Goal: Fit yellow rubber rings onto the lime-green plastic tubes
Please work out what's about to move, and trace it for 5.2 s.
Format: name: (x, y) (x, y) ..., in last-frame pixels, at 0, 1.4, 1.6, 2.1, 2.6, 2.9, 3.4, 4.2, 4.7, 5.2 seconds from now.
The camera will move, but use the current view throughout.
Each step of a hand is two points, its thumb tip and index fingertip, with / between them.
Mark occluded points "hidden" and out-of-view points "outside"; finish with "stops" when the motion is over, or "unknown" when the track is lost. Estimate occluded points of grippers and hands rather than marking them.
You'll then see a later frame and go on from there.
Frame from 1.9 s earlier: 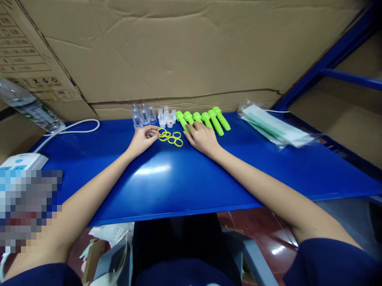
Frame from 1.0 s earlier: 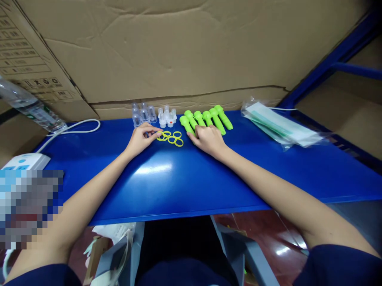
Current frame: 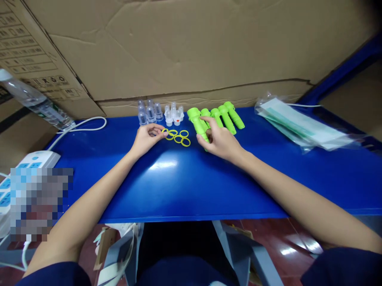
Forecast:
lime-green plastic tube: (199, 128) (193, 155) (192, 154) (192, 155) (191, 155) (192, 155) (191, 153) (193, 155) stops
yellow rubber ring: (165, 132) (184, 131) (182, 132) (183, 133) (184, 133) (185, 132) (181, 132) (184, 134) stops
left hand: (170, 135)/(165, 130) (187, 135)/(182, 131) (186, 137)/(182, 132) (189, 139)/(183, 132) (188, 137)/(184, 131) (188, 136)/(183, 131) (185, 135)/(180, 131) (187, 137)/(181, 136) (184, 138)/(181, 129) (183, 138)/(186, 131)
right hand: (198, 137)/(198, 120) (181, 148)/(180, 126) (181, 146)/(180, 127) (182, 145)/(182, 127) (182, 146)/(183, 129) (182, 146)/(185, 130) (179, 144)/(184, 132) (181, 146)/(187, 134) (181, 145)/(182, 130) (181, 145)/(185, 135)

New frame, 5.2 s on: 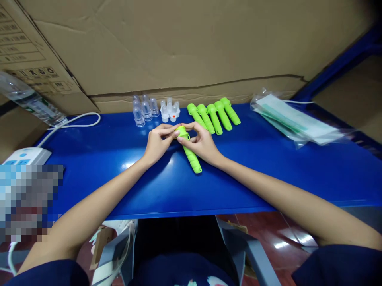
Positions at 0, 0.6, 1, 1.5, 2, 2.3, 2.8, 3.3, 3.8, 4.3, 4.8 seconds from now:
left hand: (179, 133)/(181, 125) (180, 131)/(183, 128) (177, 130)/(181, 125) (177, 130)/(176, 128) stops

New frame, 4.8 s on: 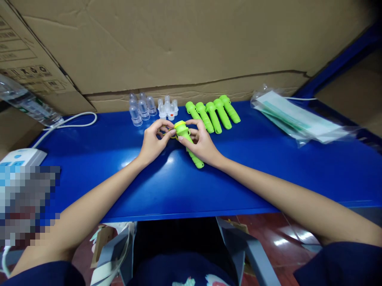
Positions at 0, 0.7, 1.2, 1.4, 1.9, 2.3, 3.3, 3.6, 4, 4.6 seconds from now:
left hand: (176, 131)/(174, 129) (174, 131)/(174, 128) (176, 131)/(174, 127) (176, 131)/(173, 129) (176, 131)/(173, 131) (175, 132)/(174, 130) (175, 132)/(174, 130) (176, 136)/(175, 129) (175, 134)/(174, 130) (189, 149)/(188, 153)

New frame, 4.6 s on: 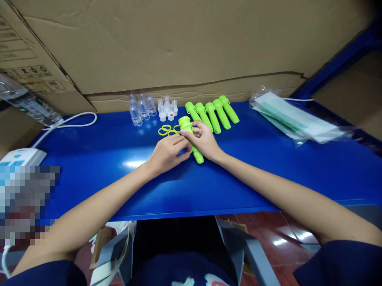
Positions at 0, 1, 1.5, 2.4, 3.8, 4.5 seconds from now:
lime-green plastic tube: (193, 142) (189, 146) stops
yellow rubber ring: (184, 121) (178, 124) (178, 123) (179, 125) stops
left hand: (188, 149)/(187, 153) (179, 128)/(176, 129) (176, 129)/(175, 128) (176, 128)/(173, 130) (174, 135)/(172, 139) (175, 134)/(173, 134)
right hand: (178, 132)/(186, 128) (178, 140)/(182, 124) (179, 140)/(181, 125) (178, 141)/(181, 129) (177, 144)/(180, 131) (179, 140)/(179, 128)

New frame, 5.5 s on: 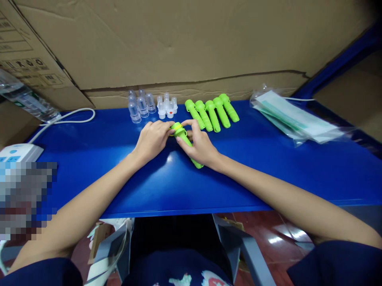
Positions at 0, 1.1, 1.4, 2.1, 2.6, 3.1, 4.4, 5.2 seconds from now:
left hand: (172, 130)/(174, 126) (180, 128)/(173, 127) (180, 130)/(173, 123) (176, 124)/(174, 122) (180, 127)/(175, 125) (184, 131)/(175, 128) (177, 130)/(176, 126) (176, 131)/(175, 127)
right hand: (177, 139)/(180, 127) (177, 140)/(179, 125) (177, 140)/(181, 127) (176, 136)/(185, 123) (175, 141)/(187, 125) (176, 143)/(189, 127) (171, 142)/(182, 126) (172, 145)/(181, 129)

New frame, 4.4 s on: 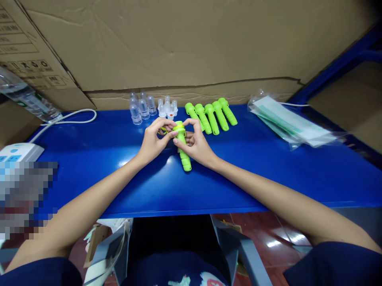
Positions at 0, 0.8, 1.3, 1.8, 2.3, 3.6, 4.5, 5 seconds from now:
right hand: (171, 144)/(182, 128) (172, 147)/(182, 131) (173, 147)/(181, 130) (175, 148)/(181, 130) (178, 150)/(185, 132) (179, 147)/(184, 133) (182, 131)/(177, 130) (181, 133)/(176, 133)

